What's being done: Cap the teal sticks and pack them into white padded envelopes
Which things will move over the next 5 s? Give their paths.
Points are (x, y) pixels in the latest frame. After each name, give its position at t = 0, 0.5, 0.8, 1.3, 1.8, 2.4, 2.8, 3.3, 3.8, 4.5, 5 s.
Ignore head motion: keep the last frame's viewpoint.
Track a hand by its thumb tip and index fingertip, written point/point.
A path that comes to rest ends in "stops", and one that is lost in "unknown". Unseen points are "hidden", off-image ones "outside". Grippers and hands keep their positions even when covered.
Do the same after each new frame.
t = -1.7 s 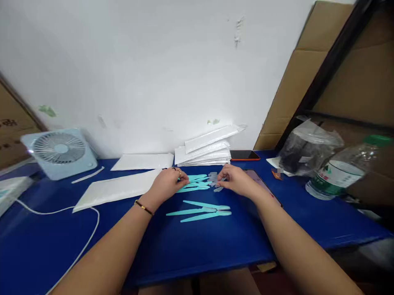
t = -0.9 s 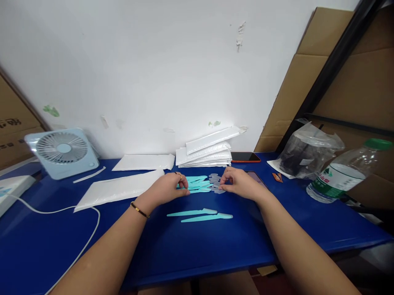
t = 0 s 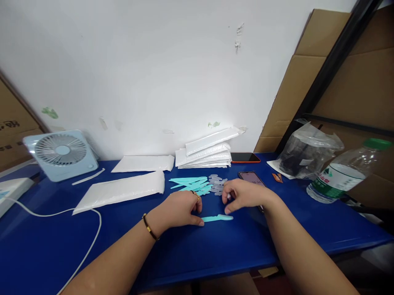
bunch of teal sticks: (191, 184) (197, 188) (198, 190) (202, 209) stops
left hand: (204, 223)/(199, 213) (195, 197)/(191, 186) (204, 210)/(201, 185) (195, 190)/(194, 177) (188, 184)/(189, 184) (184, 183)/(184, 184) (184, 182)/(183, 183) (184, 180)/(181, 184) (184, 180)/(184, 183) (188, 189)/(186, 190) (188, 183)/(186, 184)
right hand: (227, 213)/(226, 205) (227, 185)/(226, 185) (228, 180)/(222, 182) (229, 180)/(223, 181) (214, 175)/(213, 175) (213, 179)/(208, 180) (213, 179)/(208, 179) (212, 177)/(207, 178) (213, 178)/(207, 179) (224, 183)/(219, 182) (213, 182)/(212, 183)

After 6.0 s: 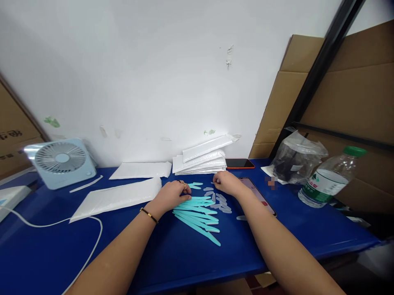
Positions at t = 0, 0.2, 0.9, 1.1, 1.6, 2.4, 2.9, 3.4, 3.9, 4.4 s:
left hand: (190, 196)/(190, 196) (188, 196)/(185, 200) (186, 181)/(182, 188) (187, 182)/(183, 189) (189, 191)/(189, 188) (185, 189)/(184, 191) (186, 188)/(186, 186) (185, 197)/(186, 198) (186, 195)/(187, 197) (192, 203)/(194, 204)
right hand: (217, 184)/(215, 185) (218, 184)/(215, 184) (212, 180)/(207, 180) (208, 183)/(204, 183) (214, 183)/(210, 184) (212, 187)/(206, 187) (206, 184)/(201, 183) (214, 191)/(209, 193) (202, 195)/(199, 196) (215, 201)/(212, 199)

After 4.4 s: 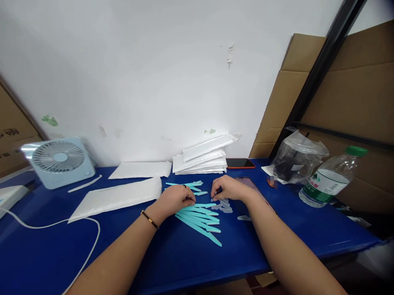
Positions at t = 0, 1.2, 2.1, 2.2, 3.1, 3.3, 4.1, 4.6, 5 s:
teal stick: (202, 205) (197, 196) (199, 197) (199, 197) hidden hidden hidden hidden hidden
teal stick: hidden hidden hidden (202, 210) (197, 196) (196, 191) (194, 189) hidden hidden
teal stick: hidden hidden hidden hidden (188, 207) (188, 207) (188, 207) (195, 205) (197, 192)
clear plastic cap: (244, 218) (244, 218) (244, 218) (244, 218) (244, 218) (244, 218) (244, 218) (242, 217) (215, 186)
clear plastic cap: hidden hidden hidden (216, 206) (212, 192) (213, 187) (202, 190) hidden hidden
left hand: (193, 203)/(194, 204) (188, 196)/(186, 201) (192, 200)/(193, 200) (194, 208)/(194, 206) (189, 194)/(186, 200) (187, 189)/(185, 195) (189, 187)/(186, 196) (191, 208)/(187, 207) (193, 195)/(190, 196)
right hand: (216, 201)/(213, 199) (217, 195)/(212, 195) (220, 196)/(216, 196) (221, 205)/(217, 202) (216, 194)/(216, 193) (217, 190)/(216, 189) (208, 190)/(205, 193) (247, 219)/(241, 218) (221, 185)/(221, 183)

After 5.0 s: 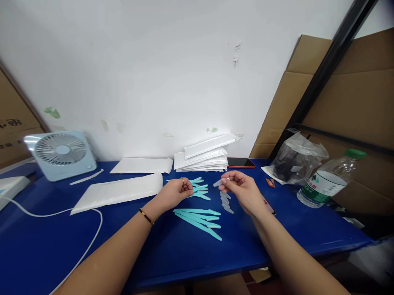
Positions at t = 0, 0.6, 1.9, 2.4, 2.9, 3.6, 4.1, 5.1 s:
teal stick: (199, 211) (199, 211) (199, 211) (199, 211) (204, 217) (203, 195) (205, 196) hidden
teal stick: hidden hidden (200, 219) (200, 219) (200, 219) (200, 219) (200, 219) (205, 203)
clear plastic cap: (218, 183) (212, 183) (216, 188) (211, 190) hidden hidden hidden hidden
clear plastic cap: hidden hidden hidden hidden (223, 198) (219, 194) (213, 196) hidden
left hand: (194, 192)/(191, 192) (195, 191)/(193, 191) (190, 193)/(188, 194) (189, 195)/(188, 195) (198, 212)/(198, 207) (193, 195)/(192, 198) (196, 194)/(196, 198) (189, 205)/(191, 209)
right hand: (223, 182)/(222, 180) (215, 183)/(212, 182) (225, 191)/(218, 192) (220, 195)/(213, 194) (227, 198)/(227, 197) (222, 193)/(220, 193) (215, 196)/(212, 195) (219, 204)/(218, 207)

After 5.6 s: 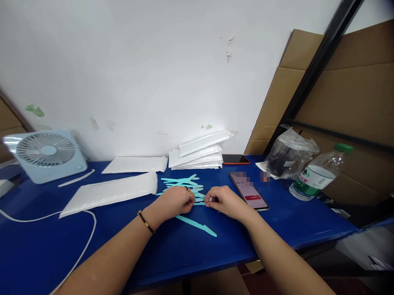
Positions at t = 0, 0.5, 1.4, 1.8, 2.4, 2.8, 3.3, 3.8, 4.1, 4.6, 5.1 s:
white padded envelope: (110, 193) (110, 193) (110, 193) (110, 193) (110, 193) (110, 193) (110, 193) (110, 193) (110, 193) (110, 193) (125, 185)
bunch of teal sticks: (189, 188) (189, 188) (189, 188) (189, 188) (191, 196) (192, 197) (195, 179) (196, 203) (198, 214) (247, 234) (223, 207)
teal stick: (196, 224) (198, 219) (200, 219) (201, 218) hidden hidden hidden hidden hidden hidden hidden
clear plastic cap: (221, 212) (220, 215) (221, 218) (213, 218) hidden hidden hidden hidden hidden hidden hidden
left hand: (187, 203)/(189, 208) (194, 221)/(193, 219) (196, 222)/(193, 220) (196, 220)/(194, 218) (185, 216)/(184, 178) (187, 202)/(187, 193) (199, 182)/(198, 186) (205, 199)/(205, 198) (207, 195)/(201, 197) (203, 235)/(200, 210) (131, 185)/(136, 177)
right hand: (209, 203)/(208, 206) (227, 216)/(226, 219) (226, 221)/(226, 222) (221, 221)/(221, 222) (209, 220)/(197, 175) (202, 203)/(194, 193) (191, 178)/(188, 162) (190, 179)/(187, 173) (191, 177)/(189, 166) (212, 183)/(209, 190) (199, 184)/(196, 179)

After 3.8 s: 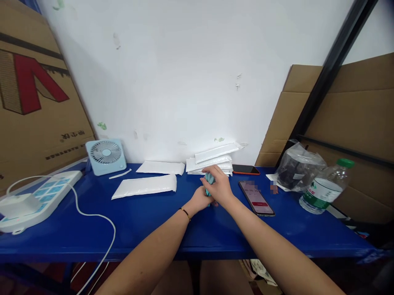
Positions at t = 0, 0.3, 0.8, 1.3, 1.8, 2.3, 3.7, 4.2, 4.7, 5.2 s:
white padded envelope: (145, 185) (145, 185) (145, 185) (157, 179) (190, 177) (200, 182) (200, 180) (197, 176) (200, 178) (197, 228)
bunch of teal sticks: (209, 184) (208, 188) (228, 185) (222, 186) (227, 178) (258, 163) (219, 145) hidden hidden hidden
left hand: (216, 197)/(215, 197) (217, 193)/(212, 194) (212, 219)/(211, 203) (160, 180)/(163, 175) (197, 194)/(194, 161) (198, 191)/(204, 173) (207, 178)/(202, 158) (196, 176)/(197, 159) (196, 186)/(196, 181) (194, 259)/(202, 257)
right hand: (204, 178)/(203, 173) (206, 175)/(204, 168) (221, 180)/(218, 186) (211, 182)/(208, 179) (215, 174)/(217, 173) (254, 154)/(247, 160) (203, 149)/(206, 149) (218, 165)/(211, 154) (217, 185)/(212, 183) (209, 271)/(205, 262)

